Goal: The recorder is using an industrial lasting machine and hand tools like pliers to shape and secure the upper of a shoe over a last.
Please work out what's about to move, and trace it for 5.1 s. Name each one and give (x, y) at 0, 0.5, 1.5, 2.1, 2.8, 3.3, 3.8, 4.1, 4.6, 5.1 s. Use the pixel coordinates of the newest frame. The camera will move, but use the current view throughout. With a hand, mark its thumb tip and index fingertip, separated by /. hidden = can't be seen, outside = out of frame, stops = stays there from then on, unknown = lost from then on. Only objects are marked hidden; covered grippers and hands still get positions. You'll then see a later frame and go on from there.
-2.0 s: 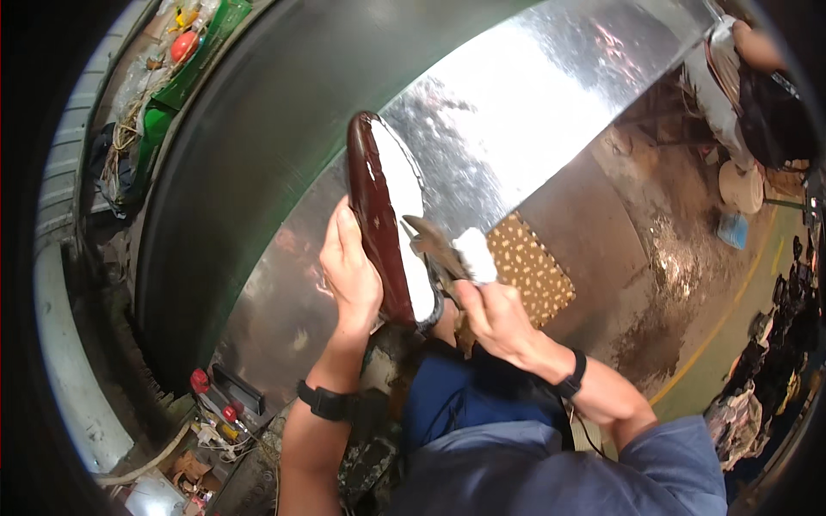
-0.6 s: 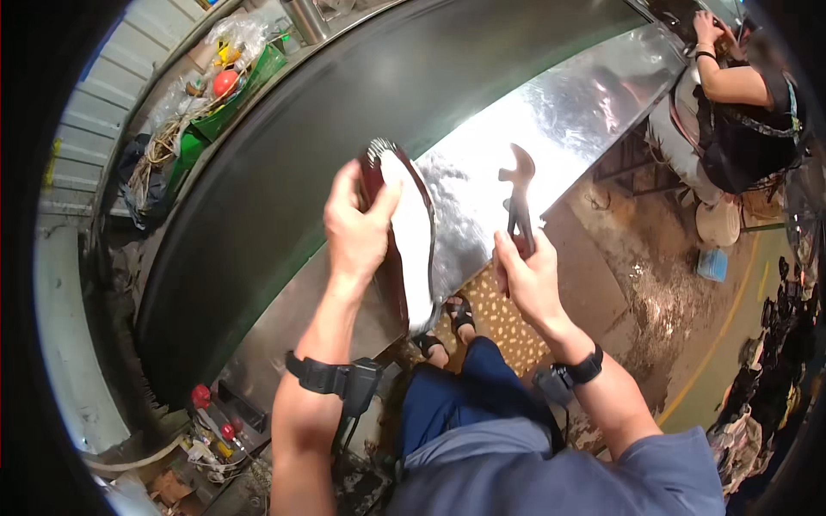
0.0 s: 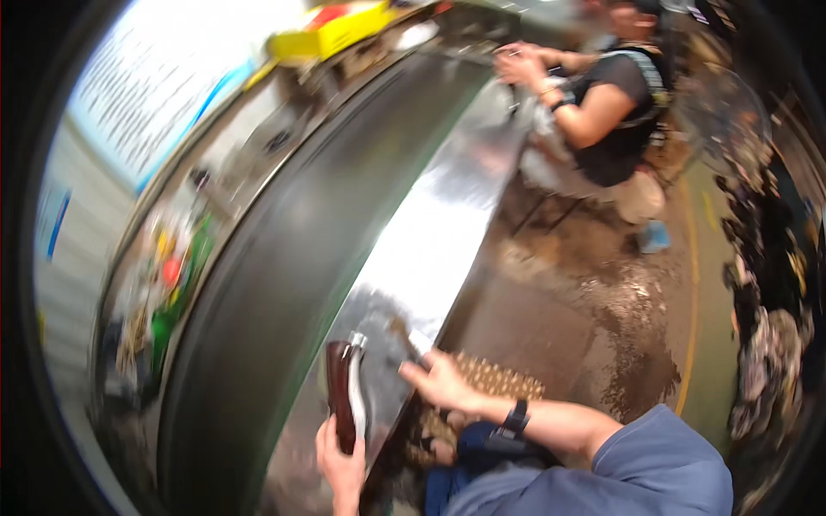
burgundy leather shoe on a last: (347, 391) (337, 376) (365, 302) (440, 236) (381, 199) (386, 210) (392, 209) (395, 208) (391, 213) (388, 213)
metal lasting pliers: (409, 343) (452, 300) (439, 205) (438, 194) (406, 219) (408, 229) (421, 224) (422, 248) (416, 236) (422, 258)
left hand: (364, 436)/(332, 413) (355, 379)/(313, 349) (376, 293)/(315, 266) (471, 264)/(402, 210) (367, 196)/(358, 172) (382, 218)/(361, 181) (388, 215)/(365, 183) (391, 216)/(367, 190) (385, 217)/(361, 196) (393, 219)/(361, 203)
right hand: (409, 365)/(415, 344) (459, 323)/(467, 318) (442, 222)/(446, 223) (469, 235)/(443, 222) (424, 232)/(416, 215) (428, 228)/(414, 208) (436, 234)/(421, 200) (438, 258)/(422, 230) (435, 249)/(423, 221) (441, 274)/(420, 239)

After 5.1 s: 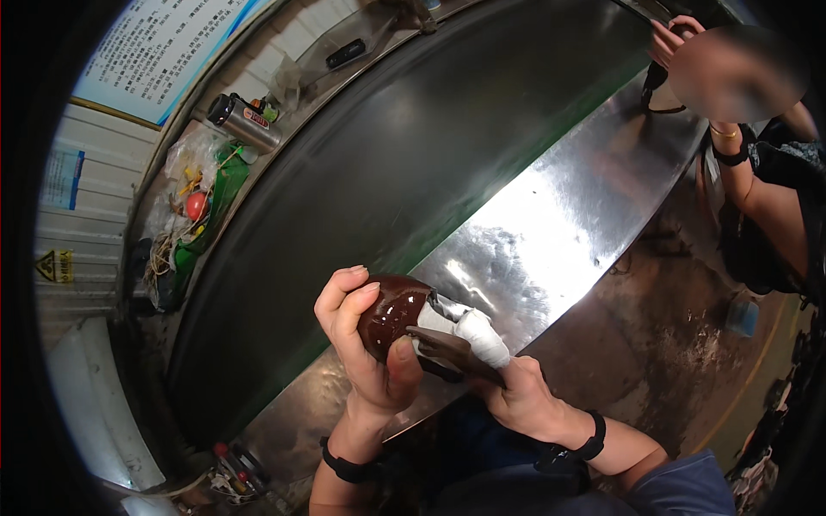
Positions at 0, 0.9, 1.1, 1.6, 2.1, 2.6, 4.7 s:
burgundy leather shoe on a last: (407, 322) (463, 311) (473, 311) (477, 315) (446, 346) (437, 346) (427, 357)
metal lasting pliers: (456, 355) (509, 334) (506, 334) (489, 338) (444, 357) (416, 375) (426, 403)
left hand: (409, 339)/(368, 284) (494, 310)/(380, 265) (494, 309)/(474, 280) (473, 299)/(452, 259) (401, 340)/(384, 305) (369, 333)/(342, 306) (379, 386)/(361, 357)
right hand: (473, 378)/(462, 332) (504, 354)/(505, 362) (506, 354)/(505, 360) (491, 368)/(493, 358) (460, 397)/(470, 377) (448, 415)/(439, 382) (448, 419)/(455, 397)

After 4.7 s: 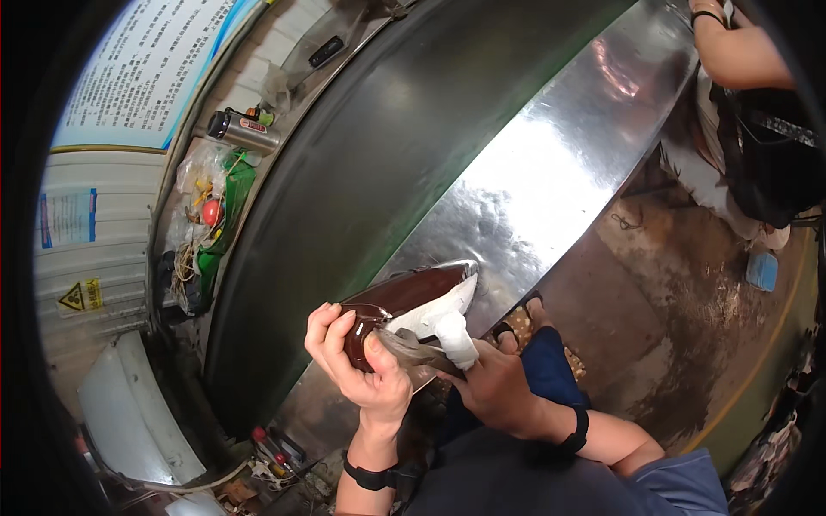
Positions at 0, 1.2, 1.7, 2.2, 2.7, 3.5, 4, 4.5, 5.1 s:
burgundy leather shoe on a last: (407, 307) (409, 308) (406, 310) (406, 308) (421, 288) (404, 288) (407, 283) (419, 303) (430, 268)
metal lasting pliers: (421, 355) (422, 368) (410, 360) (415, 369) (442, 339) (449, 306) (494, 338) (466, 276) (538, 334)
left hand: (367, 335)/(348, 310) (370, 332)/(350, 307) (356, 342)/(342, 320) (371, 321)/(350, 310) (380, 297)/(373, 275) (329, 294)/(351, 266) (266, 298)/(327, 229) (366, 263)/(348, 224) (341, 230)/(383, 238)
right hand: (443, 370)/(446, 347) (438, 395)/(444, 391) (455, 370)/(455, 356) (432, 394)/(444, 382) (465, 361)/(478, 350) (459, 343)/(460, 338) (459, 348)/(450, 325) (468, 330)/(466, 335) (515, 351)/(501, 351)

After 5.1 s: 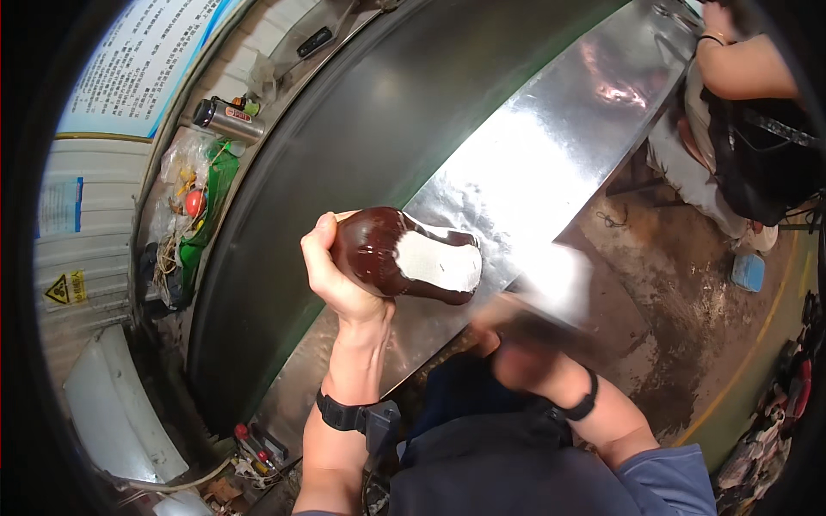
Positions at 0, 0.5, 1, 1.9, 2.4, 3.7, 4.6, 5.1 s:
burgundy leather shoe on a last: (405, 255) (411, 253) (440, 287) (464, 265) (479, 238) (313, 333) (441, 273) (462, 235)
metal lasting pliers: (516, 322) (458, 265) (557, 278) (540, 288) (551, 273) (425, 263) hidden hidden
left hand: (317, 216)/(359, 224) (330, 216)/(376, 219) (387, 246)/(425, 241) (434, 206)/(463, 215) (445, 164)/(454, 203) (215, 299)/(262, 306) (389, 239)/(454, 231) (431, 194)/(473, 187)
right hand: (492, 338)/(478, 341) (479, 297)/(478, 313) (597, 331)/(588, 359) (590, 340)/(584, 337) (593, 331)/(605, 267) (447, 294)/(457, 273) (482, 249)/(471, 248) (520, 194)/(505, 216)

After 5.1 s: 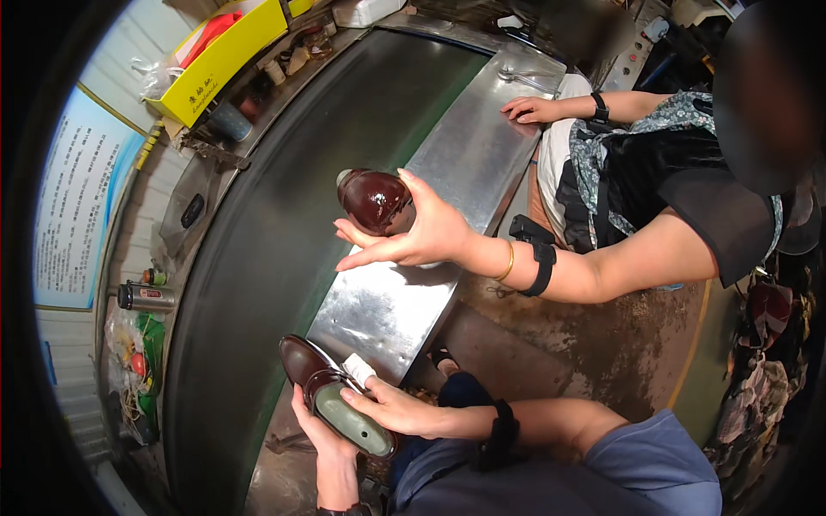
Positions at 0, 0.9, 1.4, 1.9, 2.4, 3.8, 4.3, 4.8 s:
burgundy leather shoe on a last: (333, 395) (348, 370) (359, 489) (359, 489) (359, 489) (348, 366) (310, 366) (340, 390)
burgundy leather shoe on a last: (377, 203) (375, 204) (267, 434) (264, 451) (219, 420) (393, 235) (679, 176) (679, 176)
left hand: (293, 388)/(323, 370) (329, 348)/(294, 338) (201, 321)/(254, 283) (233, 349)/(270, 339) (208, 357)/(223, 306) (367, 362)/(339, 354) (279, 343)/(312, 329) (303, 362)/(355, 349)
right hand: (342, 393)/(351, 387) (360, 204)/(385, 172) (316, 496)/(259, 405) (311, 487)/(295, 441) (266, 428)/(254, 333) (413, 262)/(431, 238) (369, 417)/(362, 368) (375, 442)/(389, 372)

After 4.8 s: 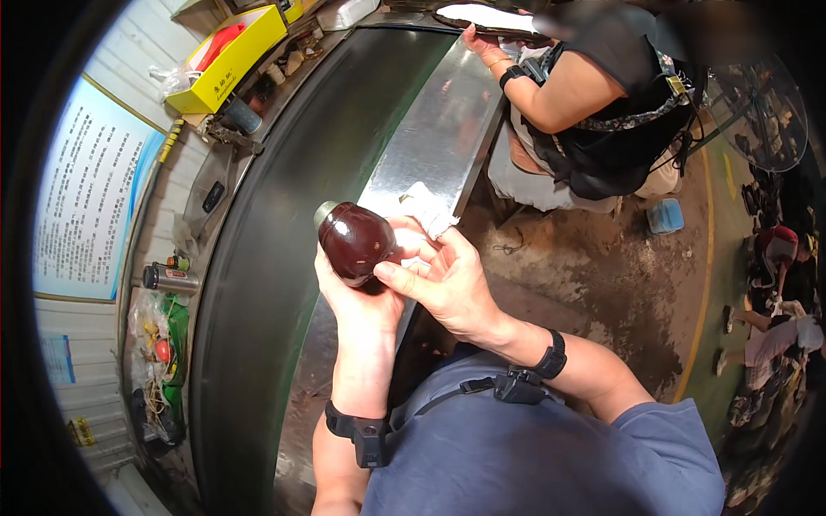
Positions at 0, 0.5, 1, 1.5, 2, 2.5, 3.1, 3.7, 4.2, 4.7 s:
burgundy leather shoe on a last: (355, 241) (348, 217) (340, 175) (310, 162) (311, 159) (299, 178) (327, 270) (308, 371) (321, 377) (328, 347)
left hand: (324, 236)/(368, 217) (306, 230)/(335, 196) (304, 198)/(324, 172) (280, 195)/(296, 165) (294, 177)/(321, 162) (263, 198)/(311, 164) (285, 295)/(252, 219) (204, 395)/(230, 321) (268, 417)/(241, 361) (240, 376)/(246, 337)
right hand: (384, 274)/(395, 211) (381, 228)/(385, 189) (364, 172)/(364, 162) (340, 162)/(338, 148) (321, 183)/(334, 151) (362, 247)/(357, 185) (401, 345)/(386, 275) (408, 414)/(349, 365) (403, 376)/(347, 403) (405, 343)/(344, 384)

